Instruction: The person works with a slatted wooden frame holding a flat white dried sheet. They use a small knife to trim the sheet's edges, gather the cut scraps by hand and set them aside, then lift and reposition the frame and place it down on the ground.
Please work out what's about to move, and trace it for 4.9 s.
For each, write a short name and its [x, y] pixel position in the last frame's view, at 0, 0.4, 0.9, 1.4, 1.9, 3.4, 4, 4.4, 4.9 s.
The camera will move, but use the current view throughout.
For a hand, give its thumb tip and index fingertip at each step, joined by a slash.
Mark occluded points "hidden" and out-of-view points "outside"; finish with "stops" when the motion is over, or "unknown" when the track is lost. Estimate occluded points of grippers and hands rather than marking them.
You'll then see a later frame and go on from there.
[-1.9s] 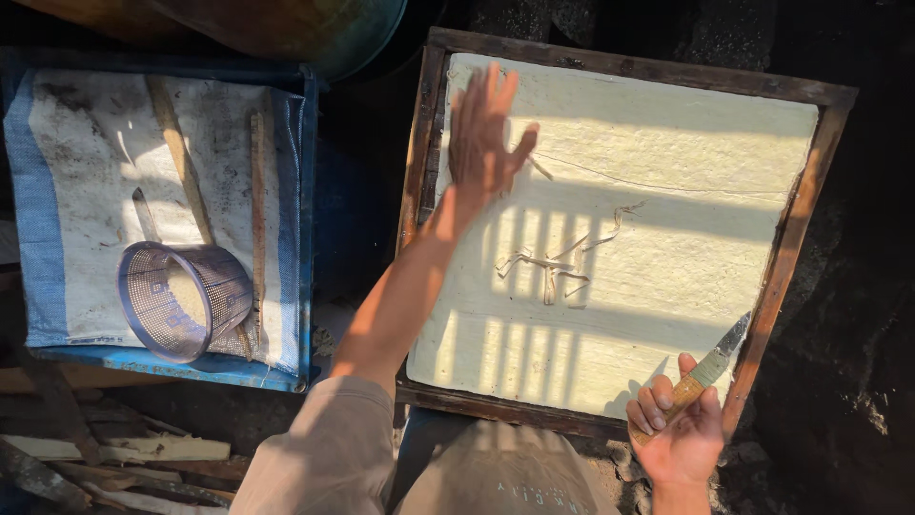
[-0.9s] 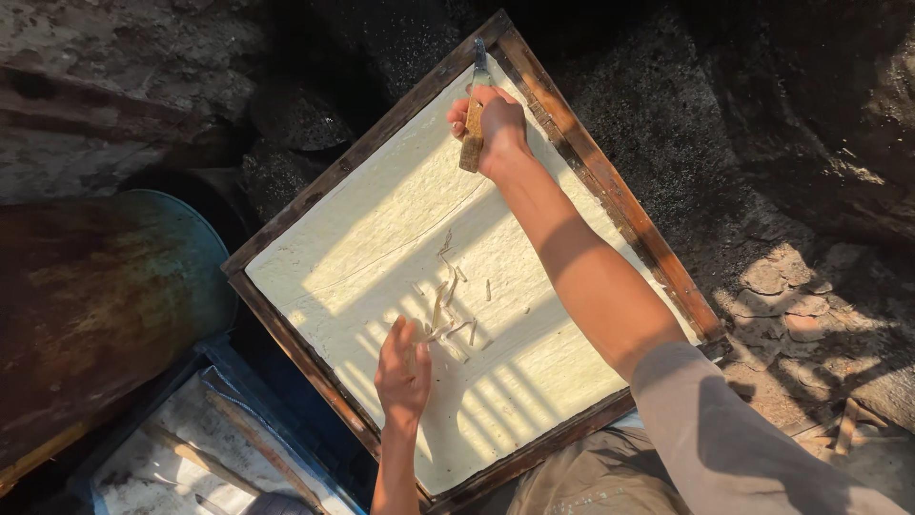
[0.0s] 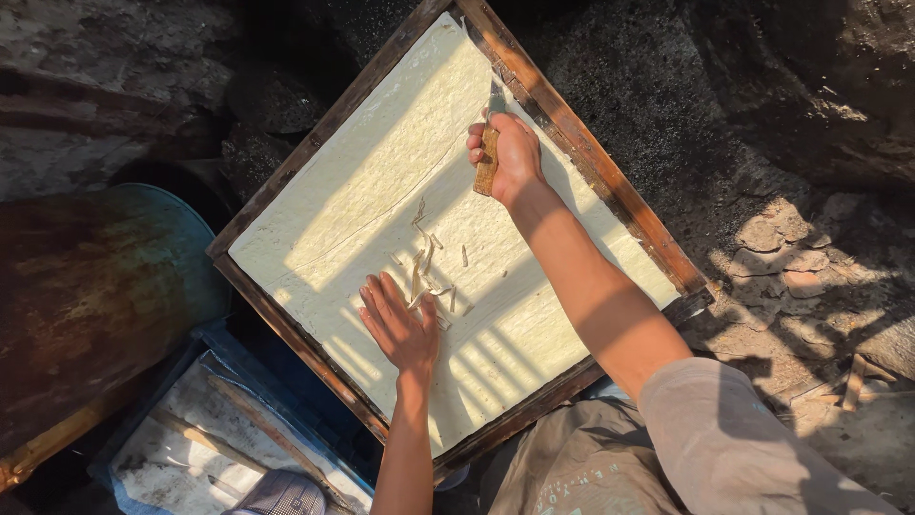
small knife with wooden handle: [490, 134] [531, 199] [591, 270] [652, 359] [639, 179] [694, 320] [682, 310] [655, 323] [566, 380]
left hand: [427, 295]/[384, 277] [423, 289]/[379, 274] [424, 285]/[372, 268] [634, 279]/[644, 253] [460, 211]/[463, 207] [587, 372]/[577, 343] [639, 280]/[638, 261] [609, 297]/[611, 280] [533, 352]/[535, 342]
right hand: [492, 116]/[485, 114] [533, 175]/[526, 168] [590, 256]/[582, 248] [654, 343]/[643, 329] [622, 193]/[624, 180] [685, 320]/[703, 292] [667, 309]/[676, 288] [640, 327]/[646, 308] [562, 381]/[563, 363]

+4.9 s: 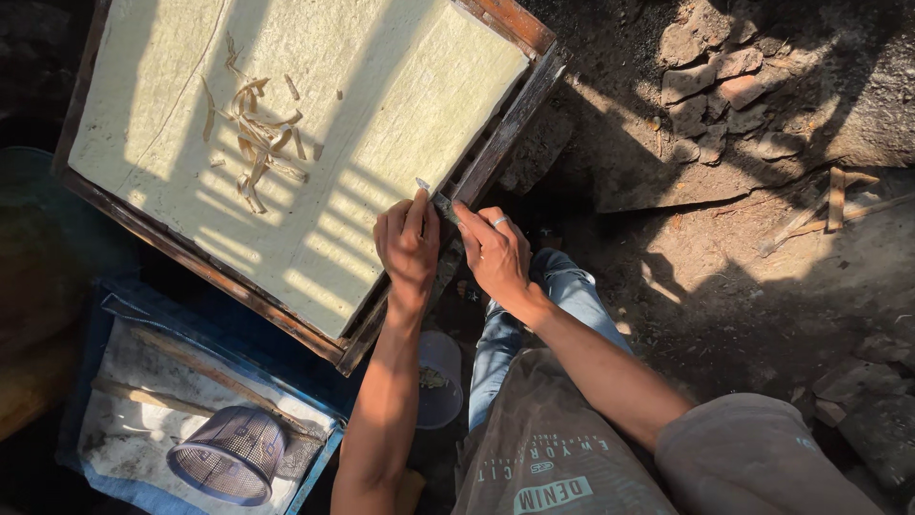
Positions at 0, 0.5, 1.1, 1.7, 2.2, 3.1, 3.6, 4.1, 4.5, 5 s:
small knife with wooden handle: [452, 212] [379, 316] [486, 170] [413, 111] [376, 31] [397, 27] stops
bunch of thin pale trimmed scraps: [260, 139] [260, 139] [260, 139] [260, 139] [260, 139] [267, 136] [290, 186] [323, 357] [372, 500] hidden
left hand: [428, 206]/[422, 191] [365, 309]/[355, 300] [381, 304]/[362, 290] [326, 260]/[315, 250] [434, 182]/[394, 142] [272, 148]/[218, 142] [302, 177]/[278, 163] [332, 357]/[328, 342] [406, 489]/[402, 477] [411, 327]/[422, 323]
right hand: [462, 227]/[457, 205] [400, 323]/[388, 305] [497, 180]/[476, 148] [438, 112]/[409, 107] [396, 58]/[374, 9] [258, 82]/[235, 29] [309, 166]/[296, 164] [316, 336]/[315, 339] outside [330, 87]/[330, 79]

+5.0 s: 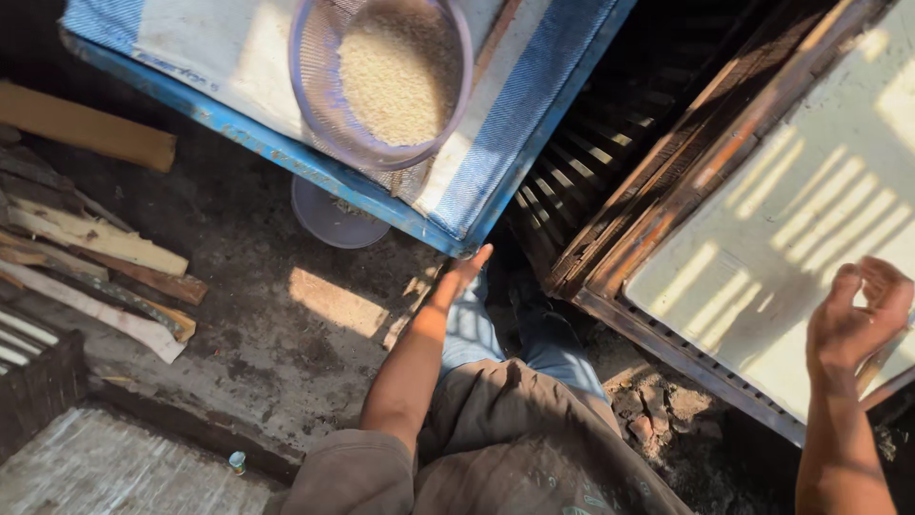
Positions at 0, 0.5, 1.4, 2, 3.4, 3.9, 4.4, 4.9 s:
small knife with wooden handle: [875, 365] [884, 334] outside outside [814, 438] [818, 442] [794, 408] [791, 359]
slatted metal cutting guide frame: [600, 143] [646, 132] outside outside [849, 280] [867, 250] [869, 258] [861, 250]
left hand: [491, 235]/[478, 230] [569, 185]/[559, 179] outside/[542, 497] [702, 137]/[686, 121] [563, 269]/[594, 241] [564, 267]/[595, 240] [665, 338]/[687, 332] [674, 349]/[686, 342]
right hand: [846, 279]/[850, 277] [866, 334]/[874, 335] outside outside [761, 410]/[795, 390] [767, 411]/[799, 391] [788, 409]/[764, 361] [763, 349]/[744, 312]

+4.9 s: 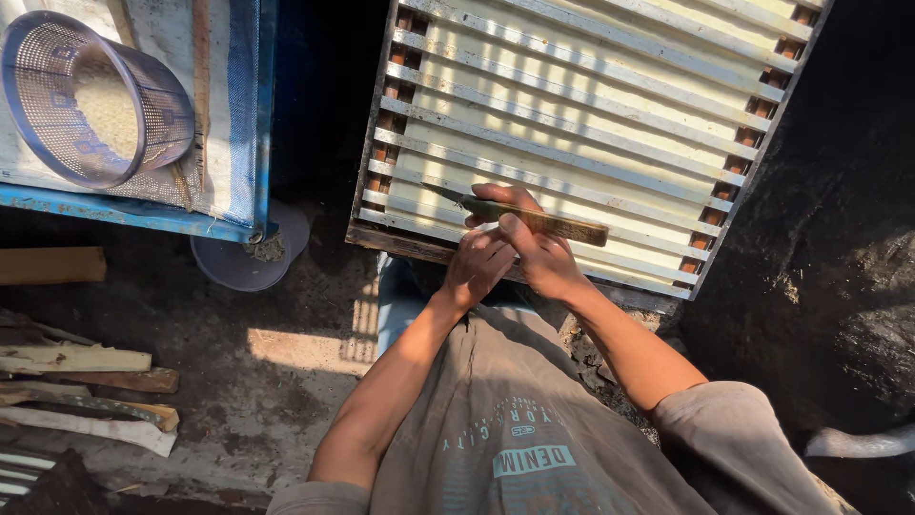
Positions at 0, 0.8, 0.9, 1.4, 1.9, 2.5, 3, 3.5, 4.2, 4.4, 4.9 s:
small knife with wooden handle: [518, 217] [438, 200] [460, 207] [622, 225] [694, 247] [507, 164] [620, 145] [737, 191] [641, 122] [814, 165] [528, 46]
left hand: [509, 263]/[512, 252] [514, 271]/[511, 252] [513, 268]/[510, 252] [511, 262]/[509, 241] [514, 264]/[512, 241] [521, 259]/[514, 221] [529, 260]/[542, 222] [540, 266]/[557, 239] stops
right hand: [508, 220]/[488, 196] [414, 205]/[406, 195] [450, 215]/[441, 205] [581, 227]/[575, 218] [654, 241]/[649, 232] [488, 165]/[486, 157] [576, 150]/[574, 143] [693, 189]/[690, 180] [613, 126]/[611, 117] [754, 159]/[753, 151] [510, 55]/[508, 49]

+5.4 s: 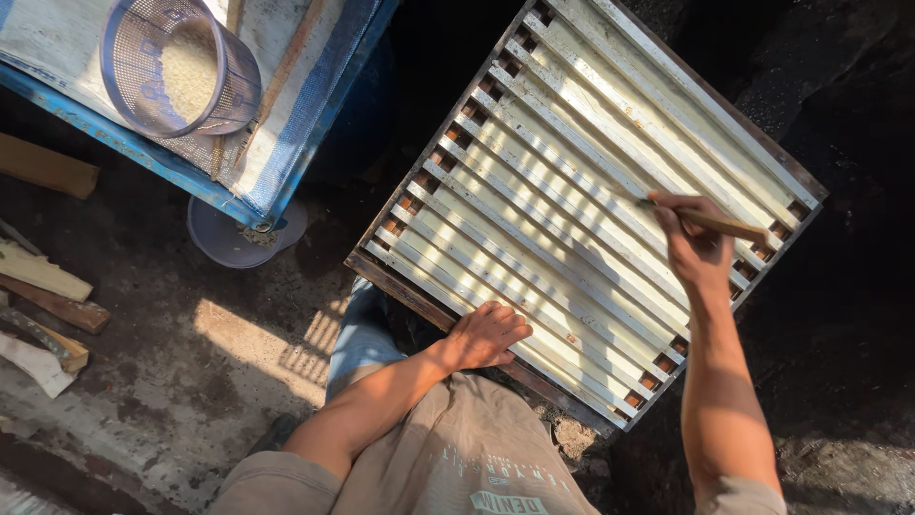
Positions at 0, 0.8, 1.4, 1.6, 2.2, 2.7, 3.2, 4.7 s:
small knife with wooden handle: [702, 219] [731, 223] [738, 255] [774, 253] [678, 174] [656, 66] [724, 56] [721, 29]
right hand: [658, 209]/[660, 205] [687, 219]/[689, 214] [705, 246]/[705, 240] [729, 241]/[729, 236] [649, 174]/[649, 168] [626, 70]/[626, 63] [670, 43]/[674, 38] [673, 17]/[676, 10]

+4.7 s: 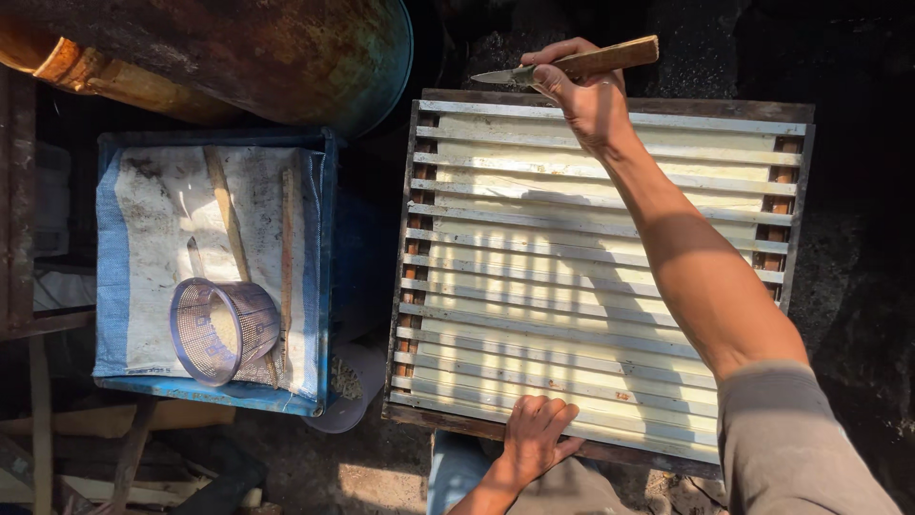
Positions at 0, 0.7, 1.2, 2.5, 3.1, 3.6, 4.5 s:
small knife with wooden handle: [569, 66] [666, 124] [664, 127] [806, 360] [814, 337] [820, 349] [849, 341]
slatted metal cutting guide frame: [593, 280] [593, 280] [593, 280] [613, 272] [609, 258] [618, 251] [590, 258]
left hand: [577, 441]/[574, 410] [576, 440]/[573, 410] [567, 440]/[567, 408] [461, 398]/[430, 362] [470, 390]/[439, 355] [476, 388]/[443, 355] [472, 416]/[440, 377]
right hand: [522, 85]/[522, 77] [635, 135]/[636, 132] [661, 133]/[659, 110] [775, 351]/[779, 353] [783, 333]/[795, 330] [785, 336]/[792, 329] [827, 322]/[813, 323]

